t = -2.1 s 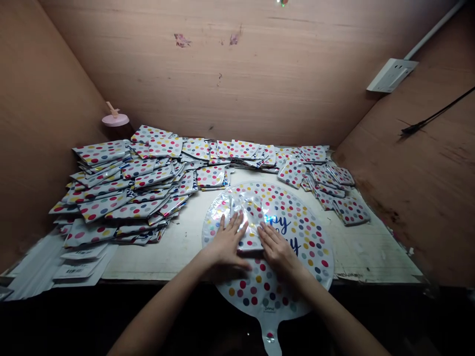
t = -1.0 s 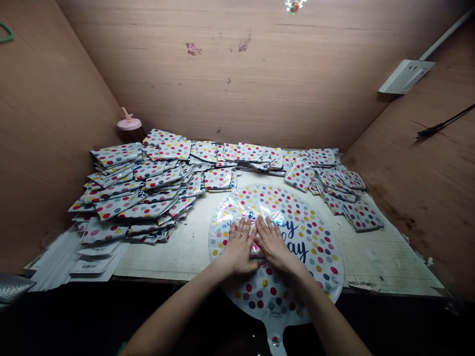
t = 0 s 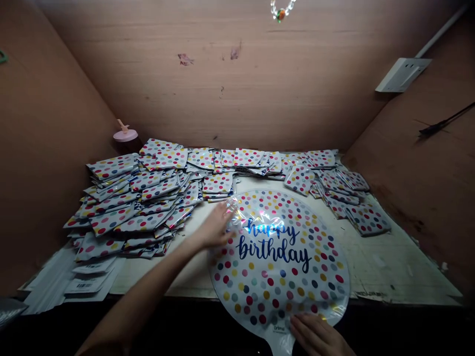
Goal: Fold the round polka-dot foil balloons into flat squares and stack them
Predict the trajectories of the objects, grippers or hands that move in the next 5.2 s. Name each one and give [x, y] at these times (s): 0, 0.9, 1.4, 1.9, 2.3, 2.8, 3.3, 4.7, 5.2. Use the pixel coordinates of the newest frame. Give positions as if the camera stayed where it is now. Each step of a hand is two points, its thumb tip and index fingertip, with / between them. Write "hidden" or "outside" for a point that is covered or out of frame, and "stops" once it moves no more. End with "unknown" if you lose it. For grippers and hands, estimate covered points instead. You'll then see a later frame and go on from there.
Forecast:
polka-dot foil balloon: [276, 255] [271, 240] [264, 224] [267, 232] [267, 225] [269, 221] [265, 216] [278, 183] [318, 196]
left hand: [233, 234]/[237, 211] [257, 309]/[263, 303] [256, 336]/[253, 314] [216, 253]/[224, 254] [220, 228]/[220, 230] [231, 236]/[232, 221] [214, 233]/[228, 223] [262, 169]/[259, 169] [225, 163]/[237, 160]
right hand: [304, 346]/[287, 327] [282, 269]/[287, 278] [282, 207]/[286, 213] [321, 272]/[315, 263] [322, 239]/[321, 245] [318, 235]/[320, 236] [320, 241]/[307, 231] [287, 231]/[290, 215] unknown

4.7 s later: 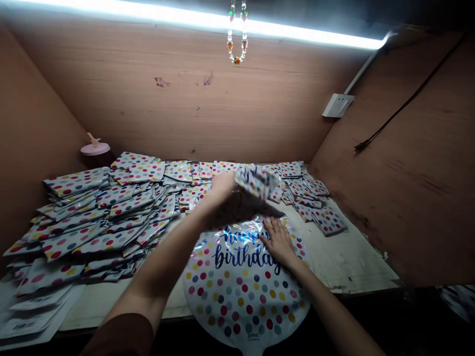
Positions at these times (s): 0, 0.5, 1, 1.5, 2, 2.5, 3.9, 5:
polka-dot foil balloon: [251, 193] [268, 202] [249, 286] [231, 256] [229, 242] [228, 236] [231, 255] [208, 212]
left hand: [236, 181]/[233, 180] [189, 177]/[201, 174] [225, 252]/[240, 251] [216, 271]/[222, 271] [219, 252]/[213, 235] [240, 273]/[234, 238] [220, 255]/[221, 240] [206, 218]/[212, 206]

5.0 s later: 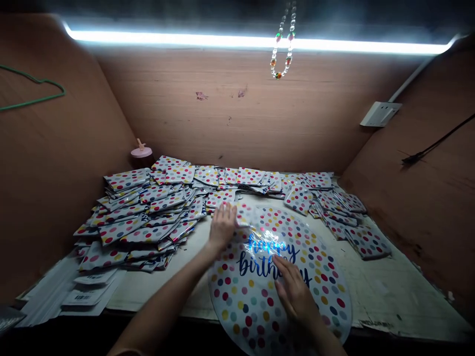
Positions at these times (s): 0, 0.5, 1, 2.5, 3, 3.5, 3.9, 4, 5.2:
polka-dot foil balloon: [234, 216] [222, 197] stops
polka-dot foil balloon: [276, 272] [276, 272] [272, 256] [258, 234] [262, 234] [265, 238] [267, 238] [268, 238] [268, 227]
left hand: [232, 222]/[237, 210] [227, 209]/[224, 199] [257, 332]/[274, 341] [215, 274]/[202, 249] [214, 243]/[210, 249] [207, 246]/[212, 240] [206, 253]/[213, 248] [207, 253]/[213, 250] [258, 238]/[257, 221]
right hand: [277, 282]/[271, 257] outside/[280, 352] [292, 337]/[299, 343] [279, 222]/[278, 224] [284, 225]/[286, 226] [322, 257]/[323, 260] [331, 284]/[319, 273] [330, 283]/[320, 274] [308, 222]/[310, 225]

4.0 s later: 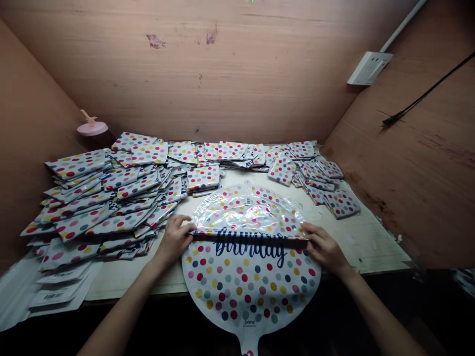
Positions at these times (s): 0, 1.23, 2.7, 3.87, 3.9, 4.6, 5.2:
polka-dot foil balloon: [248, 214] [249, 203] [271, 268] [232, 228] [232, 229] [235, 259] [242, 241]
left hand: [190, 234]/[196, 230] [242, 213]/[240, 197] [234, 222]/[241, 220] [225, 241]/[230, 230] [228, 239]/[233, 229] [228, 282]/[239, 260] [233, 247]/[238, 232]
right hand: [308, 244]/[299, 238] [290, 193]/[293, 195] unknown

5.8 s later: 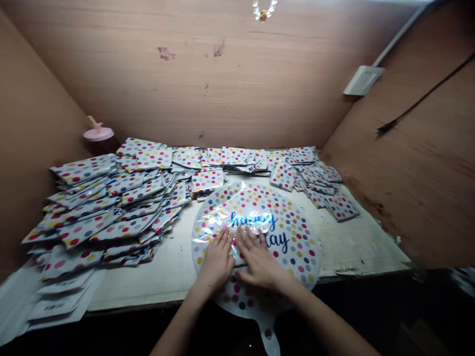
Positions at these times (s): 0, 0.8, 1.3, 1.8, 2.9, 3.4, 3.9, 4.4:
polka-dot foil balloon: [239, 245] [209, 182] [209, 178] stops
polka-dot foil balloon: [263, 242] [263, 242] [248, 242] [257, 236] [248, 209] [251, 215] [256, 211] [256, 221]
left hand: [232, 254]/[235, 234] [239, 315]/[243, 287] [235, 291]/[236, 292] [248, 295]/[258, 263] [211, 224]/[209, 224] [261, 266]/[253, 222] [234, 241]/[225, 216] [218, 256]/[220, 229]
right hand: [239, 267]/[236, 234] [198, 190]/[200, 176] [278, 319]/[265, 297] [281, 291]/[285, 299] [287, 213]/[291, 221] [287, 212]/[292, 219] [299, 222]/[302, 228] [309, 253]/[299, 241]

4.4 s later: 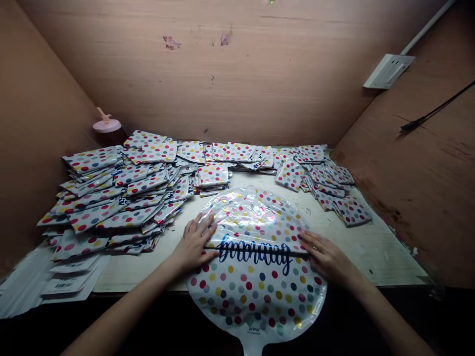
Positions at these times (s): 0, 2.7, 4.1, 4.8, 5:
polka-dot foil balloon: [254, 222] [261, 259] [242, 229] [240, 246] [250, 244]
left hand: [216, 253]/[219, 226] [237, 270]/[253, 276] [246, 259]/[239, 224] [229, 245]/[231, 231] [247, 250]/[252, 233]
right hand: [310, 257]/[300, 245] [269, 293]/[259, 279] [262, 248]/[250, 234] [259, 236]/[262, 249] [262, 235]/[262, 235]

